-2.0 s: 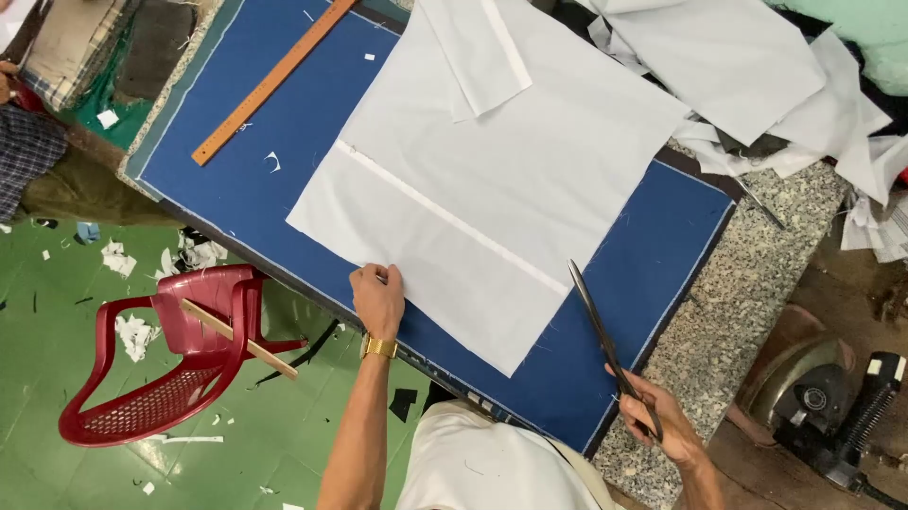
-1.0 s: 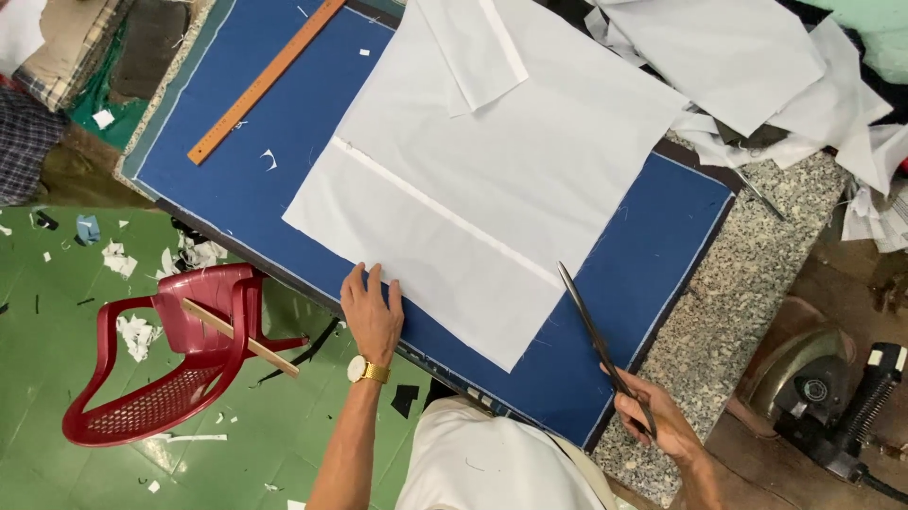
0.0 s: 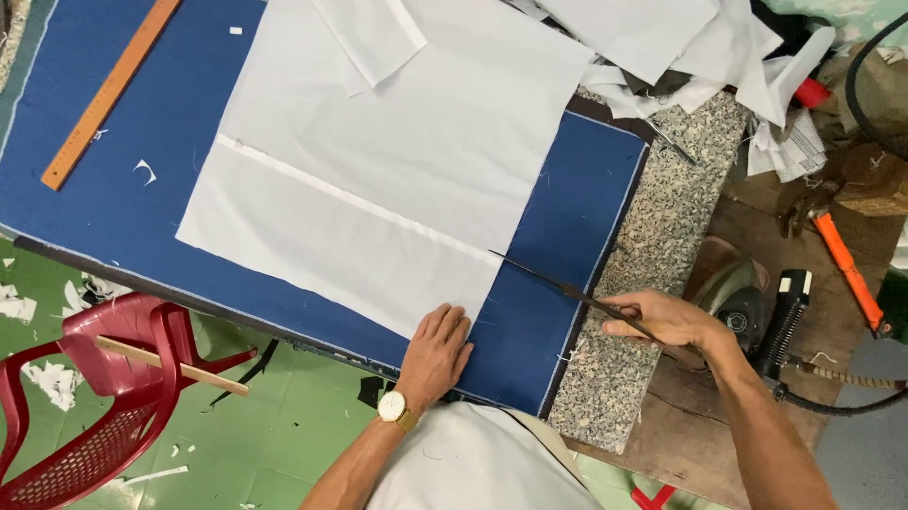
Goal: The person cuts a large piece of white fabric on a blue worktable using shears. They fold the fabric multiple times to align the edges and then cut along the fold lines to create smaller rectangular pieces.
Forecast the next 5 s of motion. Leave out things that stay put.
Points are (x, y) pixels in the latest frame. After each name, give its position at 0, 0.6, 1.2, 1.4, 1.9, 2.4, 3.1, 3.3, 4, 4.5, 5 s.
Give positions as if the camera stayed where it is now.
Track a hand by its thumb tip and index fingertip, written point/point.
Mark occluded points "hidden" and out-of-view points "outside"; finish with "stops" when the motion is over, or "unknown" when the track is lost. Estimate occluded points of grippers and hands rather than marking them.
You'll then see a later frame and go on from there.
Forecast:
large black shears: (575, 293) (570, 285) (566, 284) (566, 283) (564, 281) (568, 280) (539, 268) (529, 267) (487, 249) (452, 237) (417, 223)
right hand: (600, 328)/(600, 305) (588, 317)/(586, 294) (588, 320)/(589, 297) (590, 319)/(590, 295) (585, 318)/(587, 295) (591, 316)/(589, 295) (563, 305)/(566, 285) (550, 299)/(556, 282) (505, 281)/(507, 271) (467, 266)/(475, 265) (426, 251)/(438, 256)

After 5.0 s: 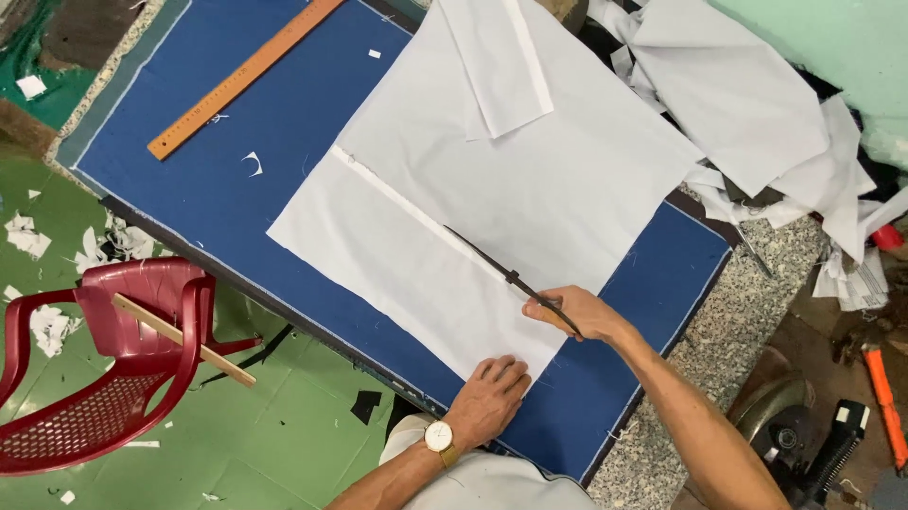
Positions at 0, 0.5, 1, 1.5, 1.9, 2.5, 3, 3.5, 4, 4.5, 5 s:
large black shears: (512, 278) (486, 258) (453, 235) (427, 215) (408, 203) (389, 191) (407, 199) (684, 334) (671, 316) (673, 330) (673, 330)
left hand: (521, 398)/(528, 378) (521, 396)/(526, 379) (519, 396)/(522, 379) (520, 396)/(523, 379) (519, 398)/(524, 381) (520, 398)/(523, 381) (519, 402)/(521, 384) (491, 427)/(485, 404) (366, 332)/(349, 308) (310, 222)/(279, 185) (324, 216)/(310, 202)
right hand: (522, 309)/(521, 312) (493, 288)/(501, 296) (462, 267)/(475, 280) (436, 248)/(456, 262) (414, 233)/(456, 243) (397, 220)/(437, 234) (414, 238)/(428, 239) (659, 356)/(666, 356) (645, 359)/(674, 335) (535, 381)/(551, 384) (511, 371)/(529, 373)

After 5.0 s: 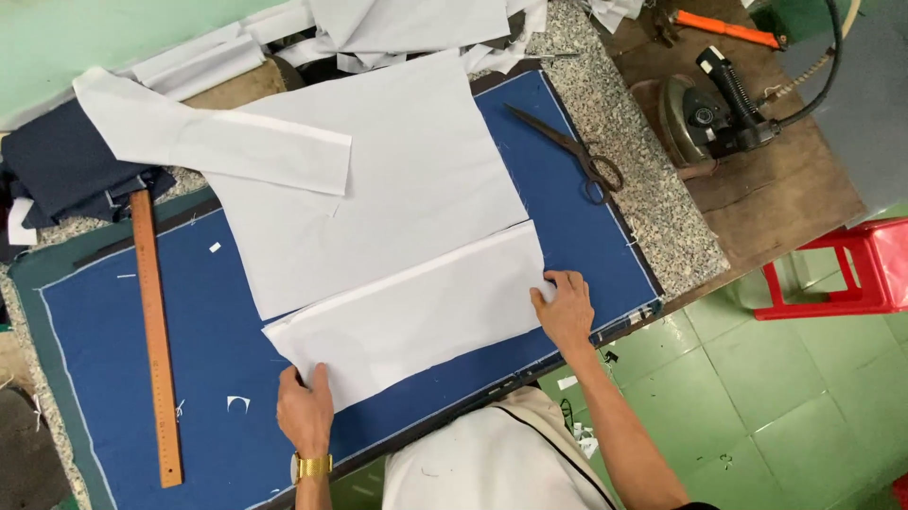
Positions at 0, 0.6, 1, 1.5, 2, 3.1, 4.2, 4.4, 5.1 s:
angled white fabric scrap: (206, 139) (206, 139) (206, 139) (206, 139) (209, 135) (77, 101) stops
white fabric strip with bright edge band: (411, 315) (418, 309) (431, 314) (430, 325) stops
left hand: (319, 367)/(301, 373) (295, 357)/(295, 361) (308, 377)/(308, 383) (294, 330)/(284, 326) (283, 165)/(286, 188) (283, 305)/(254, 312) (275, 311)/(260, 311) (279, 312)/(266, 313) (296, 318)/(281, 319)
right hand: (536, 291)/(546, 278) (534, 236)/(530, 219) (554, 259)/(562, 246) (565, 270)/(581, 250) (568, 270)/(579, 252) (569, 267)/(579, 250) (537, 224)/(544, 221) (506, 207)/(526, 205) (521, 207)/(529, 190)

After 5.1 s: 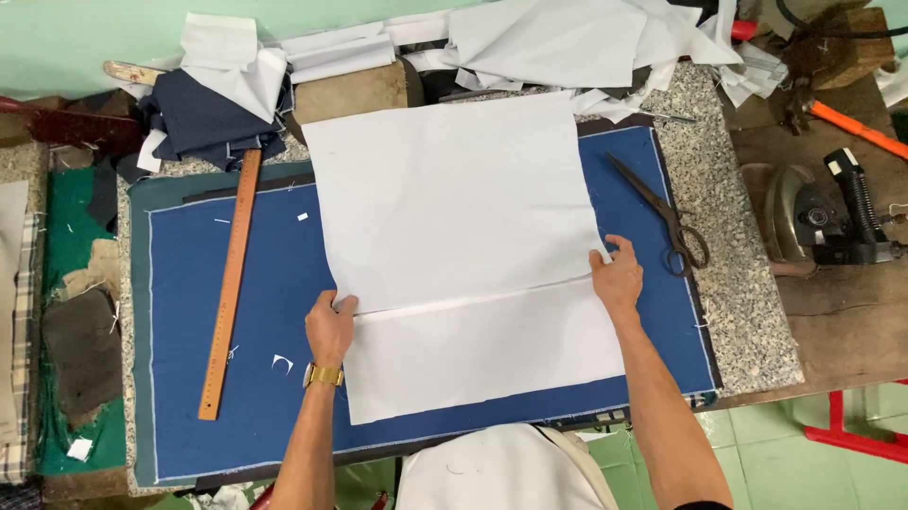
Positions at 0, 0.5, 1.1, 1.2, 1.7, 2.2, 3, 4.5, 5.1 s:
white fabric strip with bright edge band: (481, 350) (481, 350) (481, 350) (481, 350) (481, 350) (481, 350) (485, 347) (522, 341) (549, 343)
left hand: (353, 299)/(338, 296) (363, 244)/(353, 227) (387, 229)/(366, 202) (391, 232)/(370, 206) (356, 273)/(334, 255) (371, 380)/(344, 374) (376, 378)/(366, 375) (512, 366)/(506, 366) (485, 357)/(477, 344)
right hand: (595, 255)/(607, 241) (568, 222)/(582, 200) (532, 219)/(564, 185) (532, 217)/(560, 183) (576, 244)/(592, 218) (613, 343)/(630, 330) (598, 336)/(611, 352) (636, 337)/(625, 361) (636, 337)/(616, 359)

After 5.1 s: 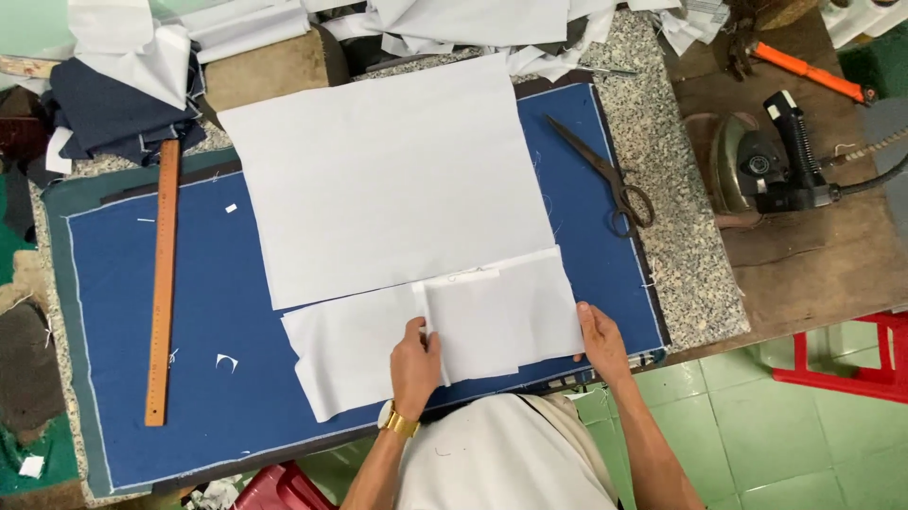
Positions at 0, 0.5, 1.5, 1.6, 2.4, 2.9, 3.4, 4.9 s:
white fabric strip with bright edge band: (494, 317) (519, 309) (517, 316) (469, 310) (340, 218) (228, 35) stops
plain white fabric strip: (345, 354) (345, 354) (345, 354) (345, 354) (345, 354) (345, 354) (417, 331) (438, 326)
left hand: (432, 337)/(425, 325) (491, 319)/(467, 328) (500, 313)/(502, 308) (455, 304)/(456, 288) (313, 212)/(297, 202) (303, 120)/(302, 120) (282, 371)/(269, 380) (301, 365)/(298, 373)
right hand: (582, 303)/(566, 326) (586, 306)/(568, 315) (584, 305)/(568, 321) (583, 302)/(568, 321) (583, 303)/(571, 321) (579, 306)/(569, 320) (557, 307)/(569, 310) (574, 305)/(570, 310)

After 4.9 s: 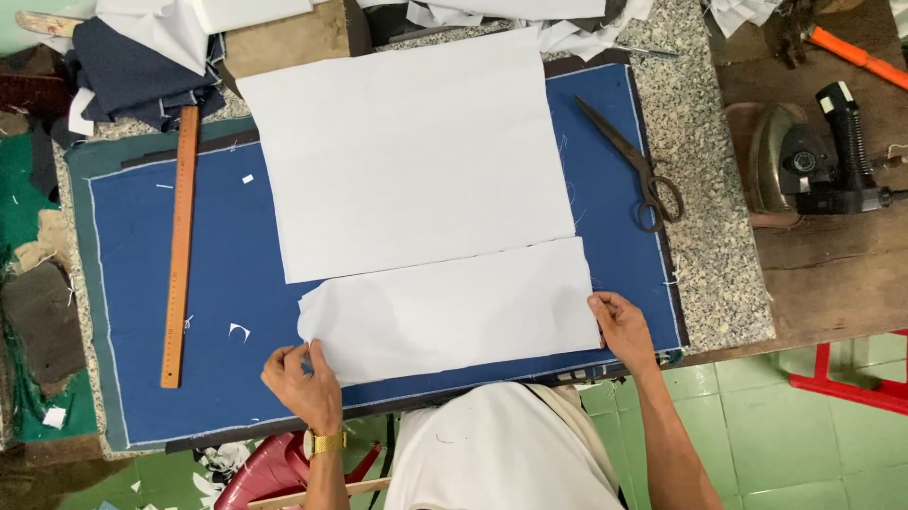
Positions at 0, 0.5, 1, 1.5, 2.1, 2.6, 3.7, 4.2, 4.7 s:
plain white fabric strip: (451, 312) (488, 306) (505, 302) (541, 301) (566, 292) (574, 317) (250, 17) stops
plain white fabric strip: hidden (435, 305) (435, 305) (435, 305) (435, 305) (435, 305) (435, 305) (418, 316) (375, 302)
left hand: (313, 341)/(310, 349) (424, 321)/(423, 335) (424, 319)/(396, 314) (531, 311)/(512, 303) (567, 302)/(548, 313) (561, 311)/(555, 316) (311, 291)/(302, 289) (337, 344)/(332, 344) (286, 306)/(284, 309)
right hand: (593, 299)/(588, 303) (595, 300)/(589, 304) (595, 303)/(588, 306) (597, 301)/(588, 306) (598, 301)/(588, 303) (599, 298)/(590, 304) (601, 294)/(592, 300) (578, 306)/(591, 307) (577, 255)/(573, 257)

